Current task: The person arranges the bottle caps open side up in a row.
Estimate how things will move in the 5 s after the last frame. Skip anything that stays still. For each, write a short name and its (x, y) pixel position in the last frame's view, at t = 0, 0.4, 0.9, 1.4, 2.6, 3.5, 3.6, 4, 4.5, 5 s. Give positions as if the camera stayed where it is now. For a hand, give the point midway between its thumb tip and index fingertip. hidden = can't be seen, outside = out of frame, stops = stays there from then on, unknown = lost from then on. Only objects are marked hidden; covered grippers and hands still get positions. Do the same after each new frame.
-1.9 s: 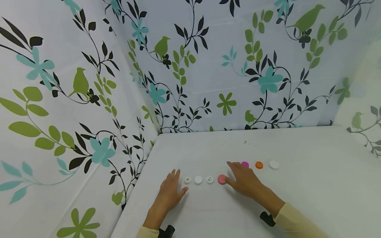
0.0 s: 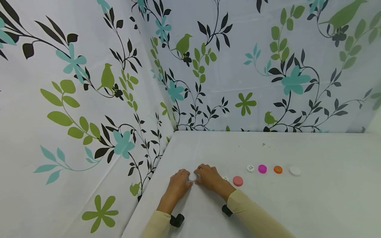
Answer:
left hand: (188, 178) (188, 178) (188, 178) (187, 176) (189, 173) (189, 176) (189, 176) (195, 176) (199, 178) (199, 179)
right hand: (192, 177) (192, 177) (191, 177) (191, 174) (188, 172) (191, 176) (191, 176) (198, 177) stops

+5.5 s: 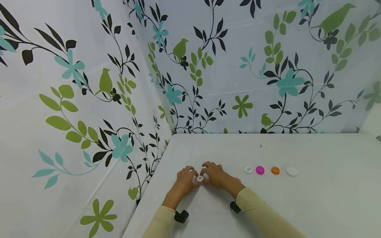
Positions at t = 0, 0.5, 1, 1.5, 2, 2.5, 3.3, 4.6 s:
left hand: (196, 180) (196, 177) (196, 176) (197, 176) (197, 179) (198, 179) (206, 181) (206, 181)
right hand: (198, 179) (197, 177) (196, 175) (197, 176) (197, 178) (198, 178) (209, 181) (209, 180)

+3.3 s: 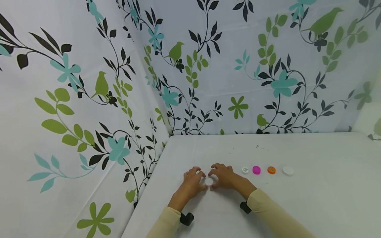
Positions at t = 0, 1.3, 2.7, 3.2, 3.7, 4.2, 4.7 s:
left hand: (203, 182) (203, 182) (205, 178) (205, 179) (206, 180) (210, 180) (217, 183)
right hand: (206, 182) (206, 180) (205, 176) (206, 178) (207, 180) (213, 180) (218, 183)

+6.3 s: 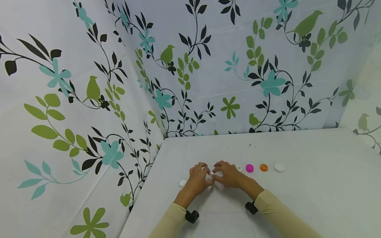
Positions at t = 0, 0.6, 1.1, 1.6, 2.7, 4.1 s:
left hand: (209, 178) (210, 180) (211, 181) (214, 180) (222, 182) (220, 178)
right hand: (209, 175) (211, 178) (211, 180) (216, 179) (224, 182) (222, 177)

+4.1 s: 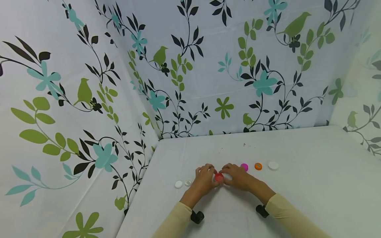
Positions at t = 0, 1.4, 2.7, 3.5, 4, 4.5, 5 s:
small white printed bottle cap: (234, 168) (234, 168) (230, 164) (230, 174) (230, 179) stops
left hand: (215, 178) (226, 168) (228, 167) (227, 176) (227, 179) (228, 178) (236, 168)
right hand: (217, 177) (231, 168) (228, 166) (228, 175) (227, 179) (229, 178) (240, 167)

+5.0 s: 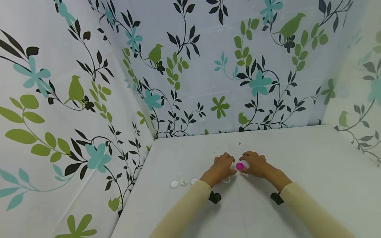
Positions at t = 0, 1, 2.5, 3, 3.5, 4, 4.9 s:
magenta bottle cap: (239, 166) (239, 164) (237, 176) stops
left hand: (232, 167) (235, 165) (234, 177) (234, 179) (239, 169) (248, 164) (249, 165)
right hand: (236, 166) (237, 165) (235, 177) (235, 178) (246, 166) (252, 165) (251, 165)

